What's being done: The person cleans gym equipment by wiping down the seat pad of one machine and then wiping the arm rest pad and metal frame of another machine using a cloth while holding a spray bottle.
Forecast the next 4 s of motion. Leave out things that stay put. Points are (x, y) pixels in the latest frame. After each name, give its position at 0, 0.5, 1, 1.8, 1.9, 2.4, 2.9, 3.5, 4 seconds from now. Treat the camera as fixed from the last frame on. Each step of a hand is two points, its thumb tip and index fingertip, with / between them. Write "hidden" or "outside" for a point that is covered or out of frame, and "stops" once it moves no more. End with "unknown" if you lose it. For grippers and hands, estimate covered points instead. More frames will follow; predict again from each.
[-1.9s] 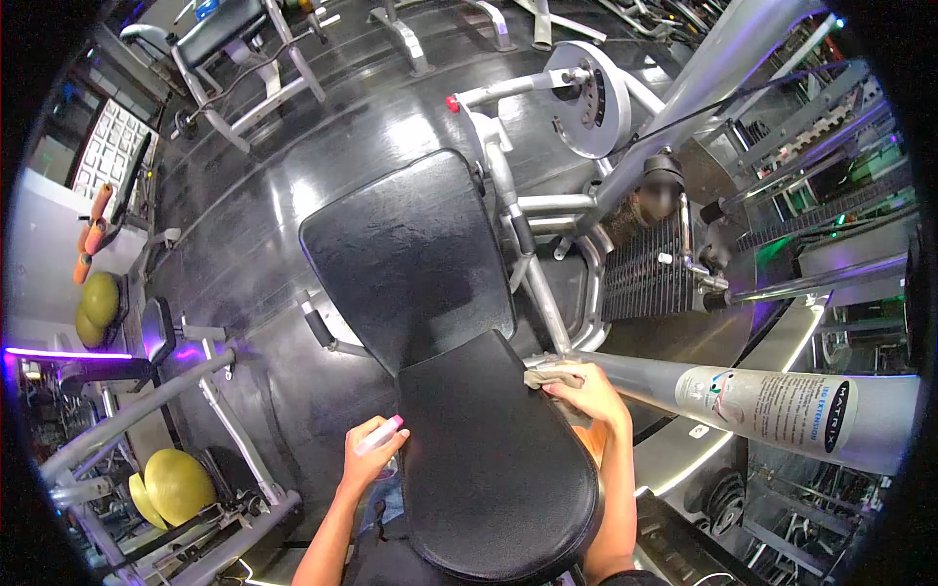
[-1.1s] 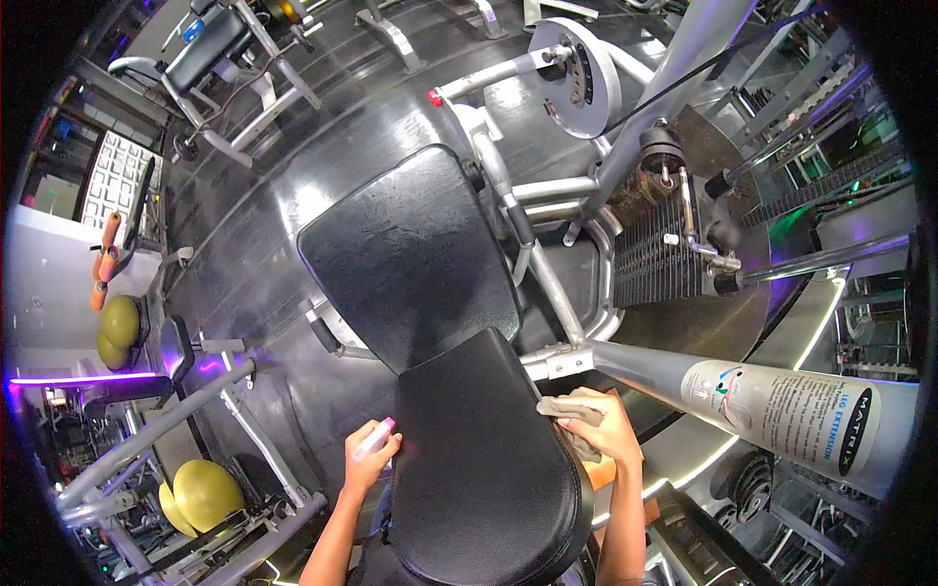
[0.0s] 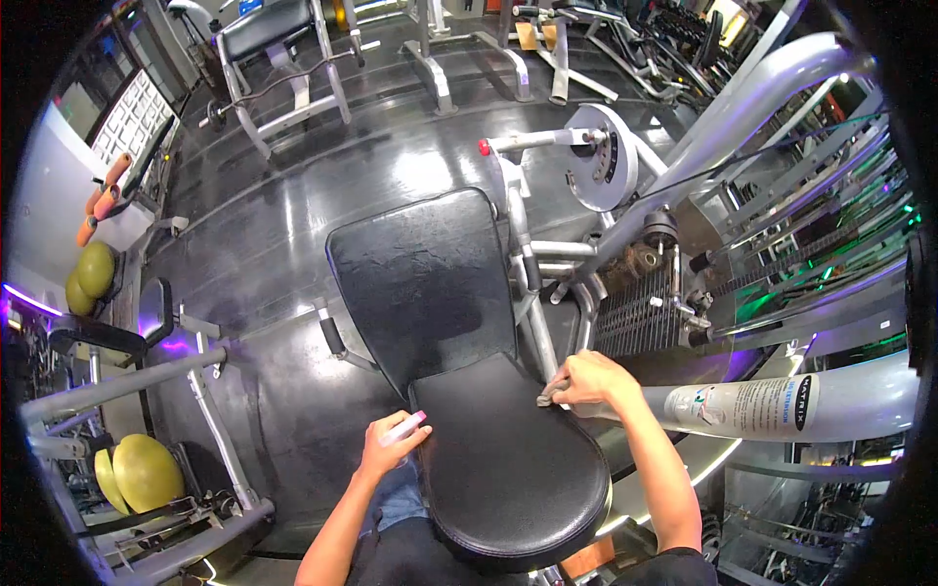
clear spray bottle with pink nozzle: (402, 434) (373, 444) (330, 443) (327, 458) (328, 463) (323, 463) (320, 467) (337, 470) (364, 468)
olive-gray cleaning cloth: (553, 393) (527, 432) (473, 427) (432, 433) (429, 448) (442, 430) (475, 444) (484, 474) (437, 465)
left hand: (426, 425)/(416, 426) (401, 439)/(395, 439) (356, 439)/(350, 437) (349, 454)/(345, 452) (349, 460)/(345, 458) (340, 452)/(338, 452) (337, 456)/(337, 456) (359, 466)/(357, 463) (395, 474)/(392, 466)
right hand: (555, 396)/(549, 383) (532, 436)/(521, 425) (474, 423)/(473, 417) (433, 440)/(429, 430) (431, 456)/(426, 446) (409, 447)/(418, 448) (432, 469)/(432, 458) (478, 480)/(470, 462) (444, 471)/(435, 463)

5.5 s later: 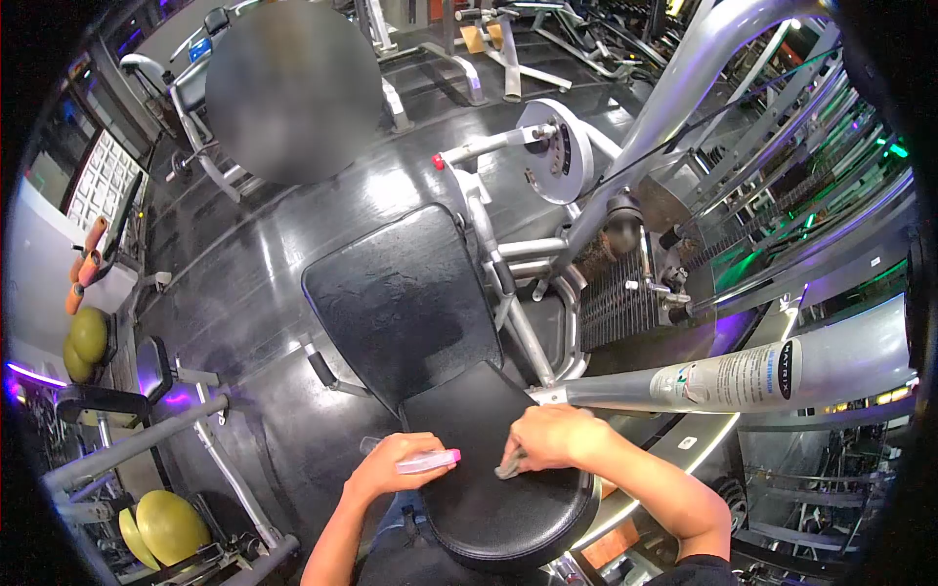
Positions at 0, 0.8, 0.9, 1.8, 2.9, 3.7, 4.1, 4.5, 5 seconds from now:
clear spray bottle with pink nozzle: (416, 463) (424, 463) (429, 464) (439, 474) (382, 490) (359, 490) (339, 497) (347, 509) (330, 518)
olive-gray cleaning cloth: (511, 464) (563, 423) (567, 414) (567, 414) (604, 462) (542, 497) (580, 506) (503, 526) (470, 525)
left hand: (450, 468)/(446, 457) (456, 468)/(446, 459) (458, 469)/(448, 460) (468, 477)/(464, 470) (414, 487)/(408, 484) (384, 481)/(384, 483) (363, 492)/(363, 495) (373, 507)/(371, 508) (354, 515)/(350, 511)
right hand: (527, 465)/(512, 459) (573, 434)/(552, 423) (570, 424)/(553, 410) (562, 420)/(561, 409) (540, 472)/(545, 463) (478, 513)/(483, 496) (514, 500)/(519, 492) (438, 534)/(444, 529) (414, 527)/(422, 523)

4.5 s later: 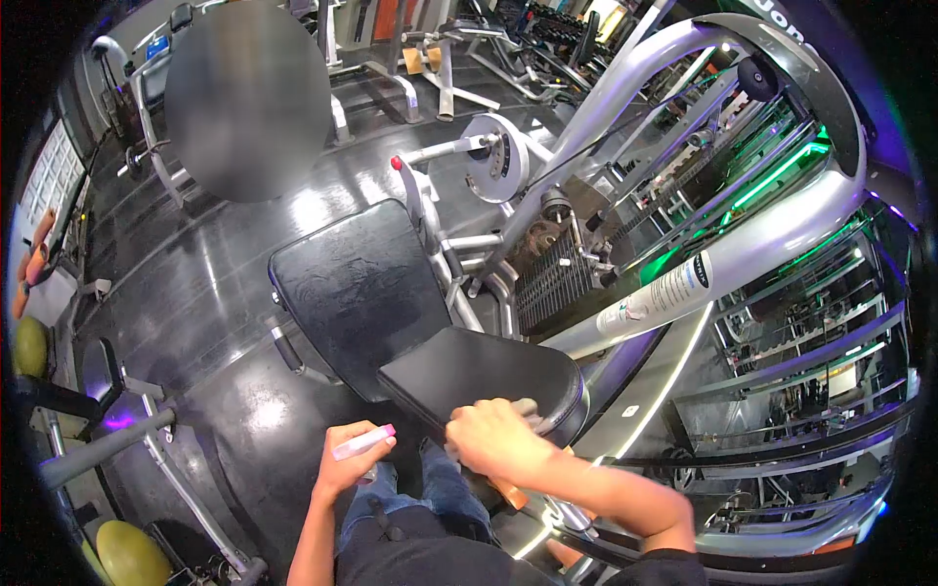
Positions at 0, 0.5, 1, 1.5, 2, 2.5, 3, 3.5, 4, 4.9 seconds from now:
clear spray bottle with pink nozzle: (363, 447) (350, 457) (384, 454) (435, 469) (456, 475) (474, 478) (469, 473) (463, 472) stops
olive-gray cleaning cloth: (522, 416) (485, 439) (519, 447) (556, 428) (576, 422) (577, 409) (579, 363) (558, 361) (498, 436) (541, 433)
left hand: (391, 438)/(386, 443) (377, 445)/(370, 445) (411, 439)/(403, 442) (467, 450)/(458, 449) (481, 457)/(473, 464) (486, 449)/(482, 459) (480, 456)/(476, 461) (473, 467)/(470, 467) (480, 470)/(476, 467) (482, 461)/(479, 462)
right hand: (464, 442)/(469, 436) (431, 454)/(438, 450) (499, 485)/(499, 475) (555, 452)/(541, 429) (572, 450)/(563, 442) (570, 430)/(573, 408) (574, 373)/(571, 351) (562, 366)/(547, 362) (507, 434)/(493, 428) (552, 441)/(532, 433)

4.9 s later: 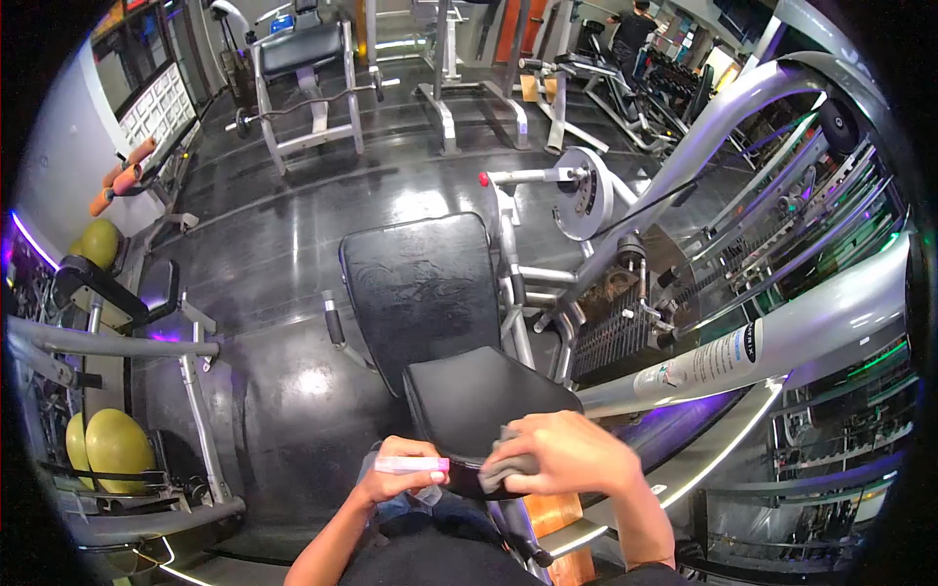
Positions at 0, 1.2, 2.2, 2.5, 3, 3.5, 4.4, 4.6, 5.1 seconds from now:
clear spray bottle with pink nozzle: (413, 473) (209, 305) (225, 141) (230, 119) (236, 87) (231, 75) (192, 86) (193, 86) (204, 73)
olive-gray cleaning cloth: (506, 466) (274, 301) (281, 144) (283, 109) (282, 86) (276, 64) (239, 69) (237, 73) (242, 61)
left hand: (441, 473)/(441, 474) (223, 295)/(223, 302) (235, 134)/(235, 135) (239, 113)/(240, 115) (245, 81)/(244, 84) (237, 70)/(237, 73) (199, 81)/(197, 85) (199, 81)/(199, 84) (209, 69)/(208, 72)
right hand: (513, 478)/(498, 463) (282, 279)/(287, 273) (287, 134)/(287, 137) (288, 99)/(290, 104) (287, 78)/(286, 84) (279, 58)/(278, 62) (242, 63)/(244, 65) (239, 68)/(247, 66) (244, 57)/(251, 55)

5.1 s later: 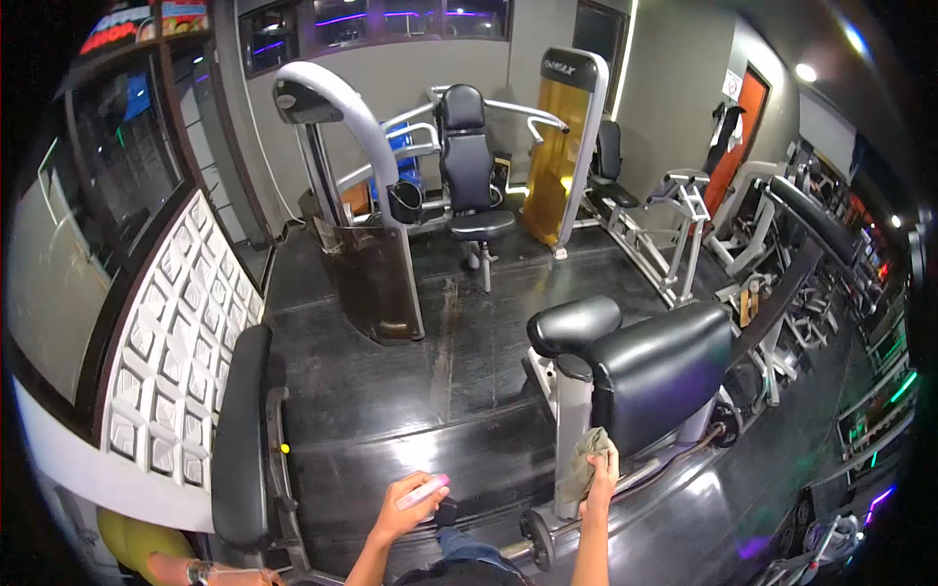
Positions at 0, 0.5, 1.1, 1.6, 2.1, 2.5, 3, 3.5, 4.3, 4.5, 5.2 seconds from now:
clear spray bottle with pink nozzle: (422, 498) (465, 411) (533, 359) (518, 351) (484, 352) (493, 372) (502, 385) (510, 401) (493, 388) (482, 381) (455, 373)
olive-gray cleaning cloth: (585, 464) (601, 418) (606, 425) (593, 370) (549, 363) (561, 372) (585, 385) (575, 398) (537, 437) (530, 411) (523, 407)
left hand: (447, 488)/(440, 492) (491, 409)/(480, 414) (562, 351)/(546, 368) (547, 345)/(542, 360) (500, 334)/(501, 350) (491, 339)/(499, 361) (491, 354)/(508, 374) (503, 373)/(515, 391) (495, 359)/(504, 379) (487, 353)/(497, 374) (462, 341)/(470, 366)
right hand: (592, 454)/(601, 434) (606, 412)/(624, 398) (606, 422)/(622, 409) (596, 380)/(602, 360) (558, 363)/(550, 360) (574, 376)/(562, 371) (582, 401)/(584, 376) (569, 416)/(573, 393) (557, 429)/(550, 426) (555, 410)/(551, 408) (544, 409)/(543, 406)

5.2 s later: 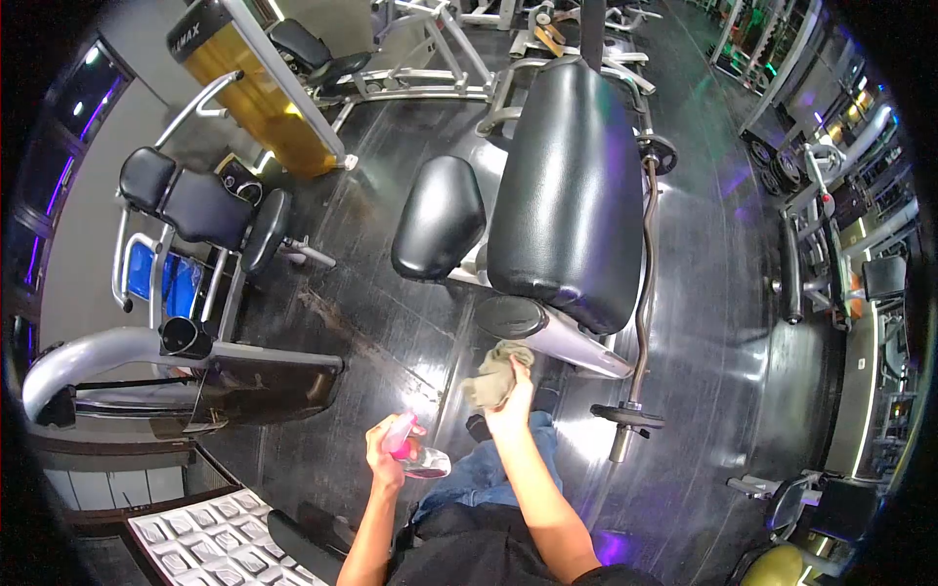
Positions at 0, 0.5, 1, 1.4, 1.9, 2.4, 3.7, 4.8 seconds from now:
clear spray bottle with pink nozzle: (413, 450) (420, 455) (432, 446) (433, 440) (448, 441) (453, 445) (452, 430) (461, 433)
olive-gray cleaning cloth: (495, 377) (453, 353) (531, 383) (487, 386) (539, 373) (585, 372) (551, 383) (531, 378)
left hand: (377, 419)/(413, 422) (388, 422)/(421, 429) (402, 411)/(432, 421) (406, 405)/(436, 413) (428, 408)/(453, 419) (438, 414)/(462, 426) (425, 390)/(455, 400) (444, 399)/(468, 413)
right hand: (515, 356)/(510, 351) (484, 331)/(465, 324) (558, 364)/(545, 361) (508, 360)/(510, 358) (543, 357)/(564, 347) (590, 370)/(603, 357) (574, 370)/(569, 369) (559, 364)/(553, 368)

